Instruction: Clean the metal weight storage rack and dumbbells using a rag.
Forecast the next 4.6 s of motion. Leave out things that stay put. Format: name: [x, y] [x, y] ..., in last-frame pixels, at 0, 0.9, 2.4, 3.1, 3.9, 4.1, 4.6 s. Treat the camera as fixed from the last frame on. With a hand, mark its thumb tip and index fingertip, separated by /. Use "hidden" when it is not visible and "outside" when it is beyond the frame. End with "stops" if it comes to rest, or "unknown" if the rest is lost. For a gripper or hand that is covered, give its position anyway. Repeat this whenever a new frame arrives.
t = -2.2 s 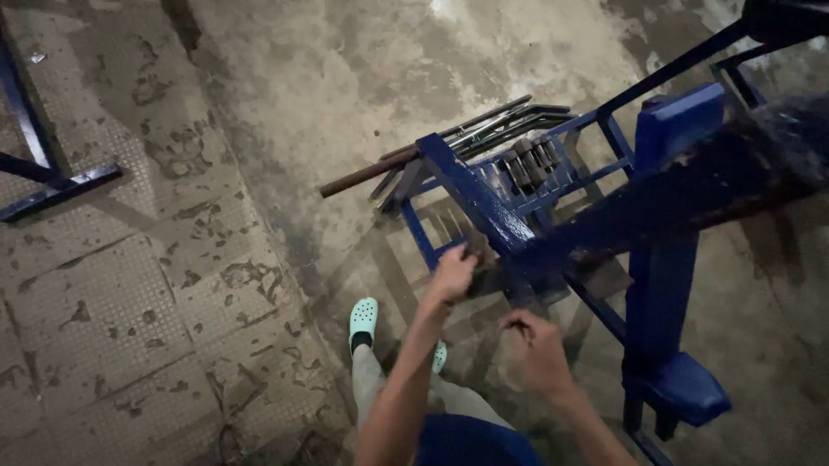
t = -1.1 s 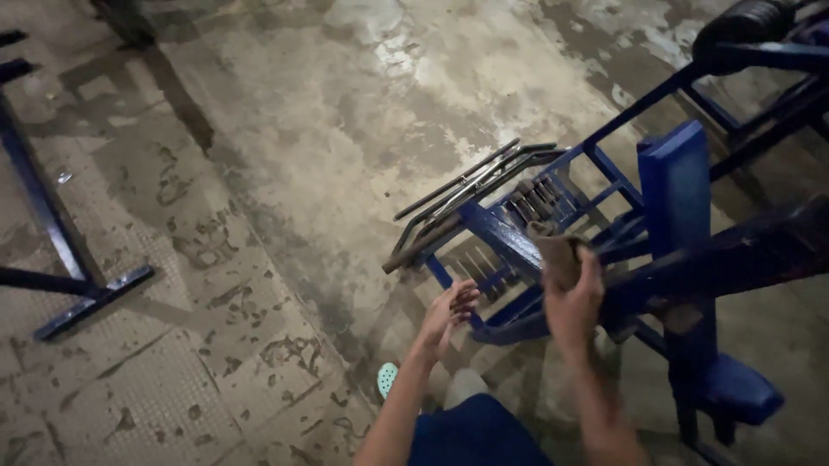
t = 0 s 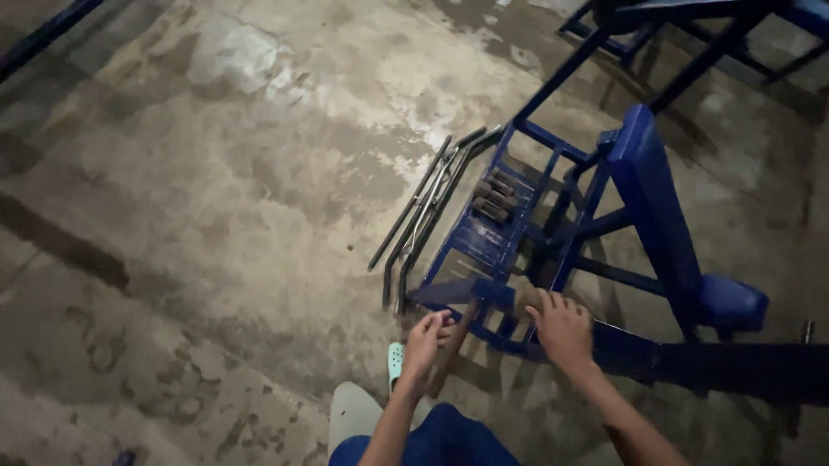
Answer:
brown rag: [527, 300] [525, 213] [435, 208] [422, 236] [412, 258] [414, 276] [418, 265]
left hand: [436, 313]/[448, 312] [388, 190]/[404, 211] [430, 212]/[442, 231] [404, 233]/[410, 248] [376, 247]/[380, 265] [376, 224]/[382, 242] [365, 145]/[369, 167]
right hand: [529, 309]/[544, 287] [507, 219]/[517, 195] [423, 227]/[433, 209] [405, 251]/[408, 230] [404, 268]/[410, 259] [415, 284]/[420, 273] [404, 271]/[417, 275]

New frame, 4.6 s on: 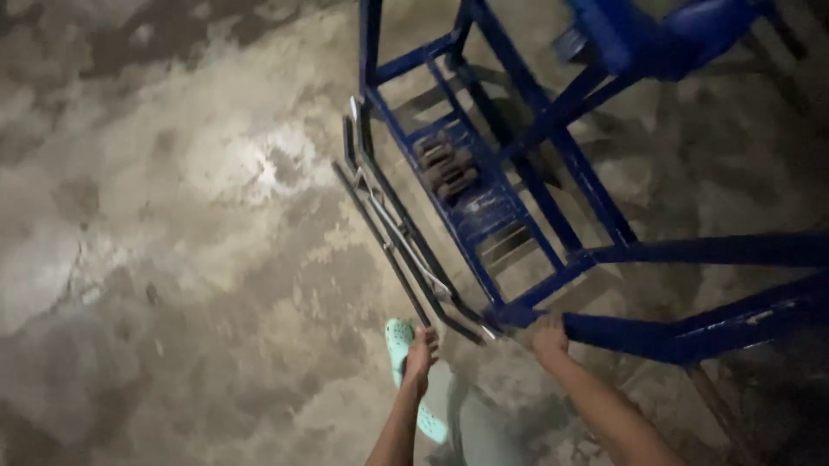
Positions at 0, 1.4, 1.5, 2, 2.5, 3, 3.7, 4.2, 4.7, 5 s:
brown rag: [539, 324] [450, 273] [456, 275] [509, 283] [505, 286] [484, 265] [480, 264] [507, 297] [476, 243] [490, 287]
left hand: [419, 329]/[435, 329] [428, 244]/[425, 258] [438, 242]/[446, 245] [470, 254]/[479, 247] [465, 253]/[481, 240] [457, 260]/[472, 247] [446, 265]/[467, 244] [450, 261]/[467, 240] [444, 252]/[469, 235] [461, 254]/[475, 238]
right hand: [541, 345]/[547, 331] [457, 272]/[446, 279] [463, 274]/[451, 284] [503, 280]/[508, 288] [497, 279]/[504, 288] [474, 261]/[486, 263] [472, 260]/[480, 262] [501, 292]/[510, 298] [463, 248]/[472, 243] [487, 282]/[490, 288]

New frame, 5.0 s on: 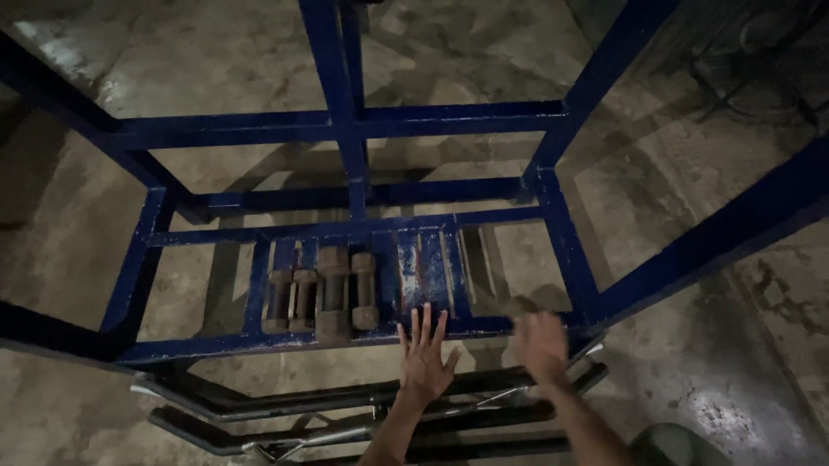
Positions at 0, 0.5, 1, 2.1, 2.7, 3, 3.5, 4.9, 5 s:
brown rag: [528, 321] [472, 317] [450, 284] [377, 217] [510, 191] [467, 204] [568, 216] [536, 187] [522, 193]
left hand: [461, 347]/[443, 310] [444, 338]/[425, 306] [442, 296]/[429, 271] [443, 277]/[417, 255] [433, 269]/[416, 248] [433, 272]/[416, 252] [434, 274]/[413, 254] [439, 270]/[422, 250] [439, 269]/[422, 249]
right hand: [518, 323]/[528, 322] [457, 334]/[464, 320] [450, 303]/[452, 290] [378, 231]/[374, 218] [513, 193]/[512, 188] [466, 213]/[466, 203] [551, 218]/[556, 210] [553, 186]/[548, 185] [523, 198]/[526, 185]

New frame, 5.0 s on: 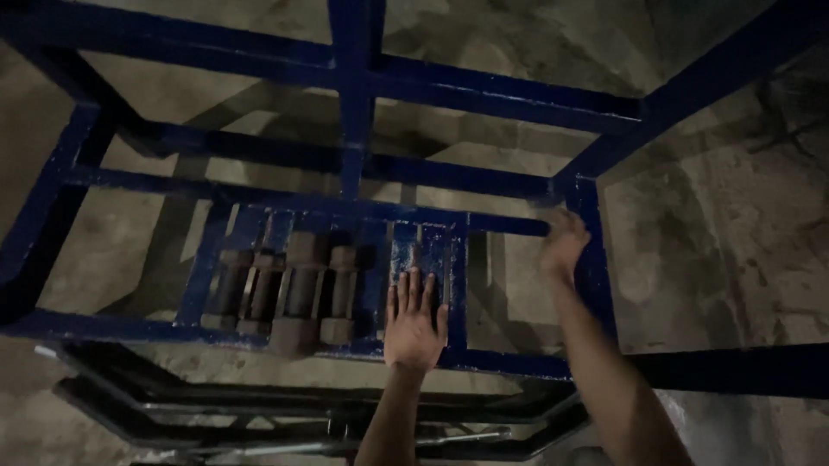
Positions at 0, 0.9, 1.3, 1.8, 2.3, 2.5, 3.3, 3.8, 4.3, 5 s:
brown rag: [556, 217] [412, 248] [375, 215] [383, 267] [416, 342] [442, 325] [444, 331] [440, 354] [439, 348] [425, 343]
medium rusty dumbbell: [341, 295] [341, 295] [341, 295] [341, 295] [341, 295] [367, 302] [399, 280] [439, 271] [440, 263] [437, 259]
left hand: [444, 304]/[427, 272] [434, 293]/[416, 260] [428, 295]/[410, 258] [419, 328]/[427, 292] [409, 372]/[413, 341] [389, 340]/[373, 305] [412, 299]/[394, 290] [454, 280]/[436, 284] [450, 279]/[433, 264] [367, 268]/[350, 255]
right hand: [555, 224]/[563, 209] [421, 260]/[408, 246] [381, 227]/[373, 213] [384, 278]/[372, 273] [427, 352]/[416, 339] [439, 339]/[440, 316] [437, 352]/[445, 330] [423, 349]/[436, 320] [430, 364]/[434, 343] [427, 361]/[433, 341]

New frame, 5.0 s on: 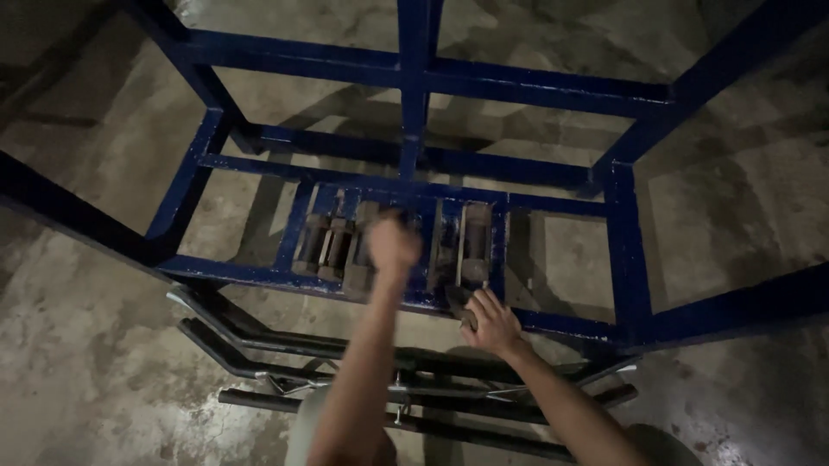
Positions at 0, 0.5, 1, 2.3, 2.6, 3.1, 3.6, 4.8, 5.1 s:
brown rag: [462, 304] [460, 297] [460, 295] [411, 316] [383, 259] [381, 172] [367, 228] [384, 252] [387, 248]
large rusty dumbbell: [363, 252] [365, 241] [370, 249] [420, 219] stops
left hand: [414, 231]/[400, 221] [376, 247]/[360, 240] [381, 256]/[368, 260] [395, 233]/[393, 237] [371, 257]/[365, 247] [370, 270]/[349, 248] [370, 269]/[350, 247] [388, 276]/[368, 246] [377, 272]/[367, 242]
right hand: [464, 320]/[470, 303] [462, 313]/[468, 301] [462, 308]/[469, 296] [409, 322]/[411, 309] [368, 277]/[378, 246] [386, 181]/[382, 163] [378, 244]/[370, 224] [383, 271]/[378, 247] [386, 275]/[379, 248]

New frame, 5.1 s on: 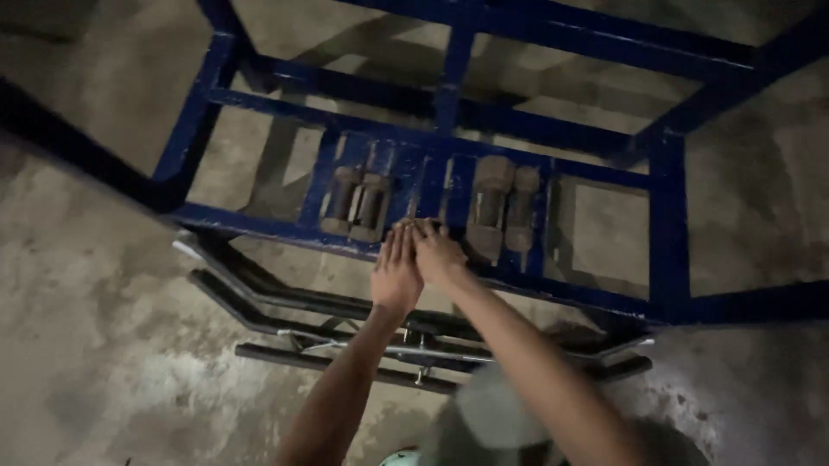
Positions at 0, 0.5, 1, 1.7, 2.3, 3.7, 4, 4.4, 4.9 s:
brown rag: [421, 230] [405, 234] [411, 234] [432, 228] [440, 234] [387, 233] [492, 281] [393, 273] [355, 260]
small rusty dumbbell: [370, 208] [370, 208] [370, 208] [379, 186] [398, 193] [413, 212] stops
left hand: [412, 257]/[402, 224] [410, 261]/[404, 231] [408, 278]/[410, 245] [382, 195]/[377, 195] [409, 200]/[398, 210] [370, 227]/[350, 208] [422, 290]/[421, 301] [391, 283]/[394, 285] [350, 257]/[342, 262]
right hand: [420, 260]/[412, 229] [424, 260]/[416, 234] [441, 261]/[426, 236] [431, 243]/[426, 226] [439, 253]/[436, 240] [402, 254]/[395, 248] [500, 298]/[492, 277] [405, 298]/[385, 276] [362, 244]/[361, 234]

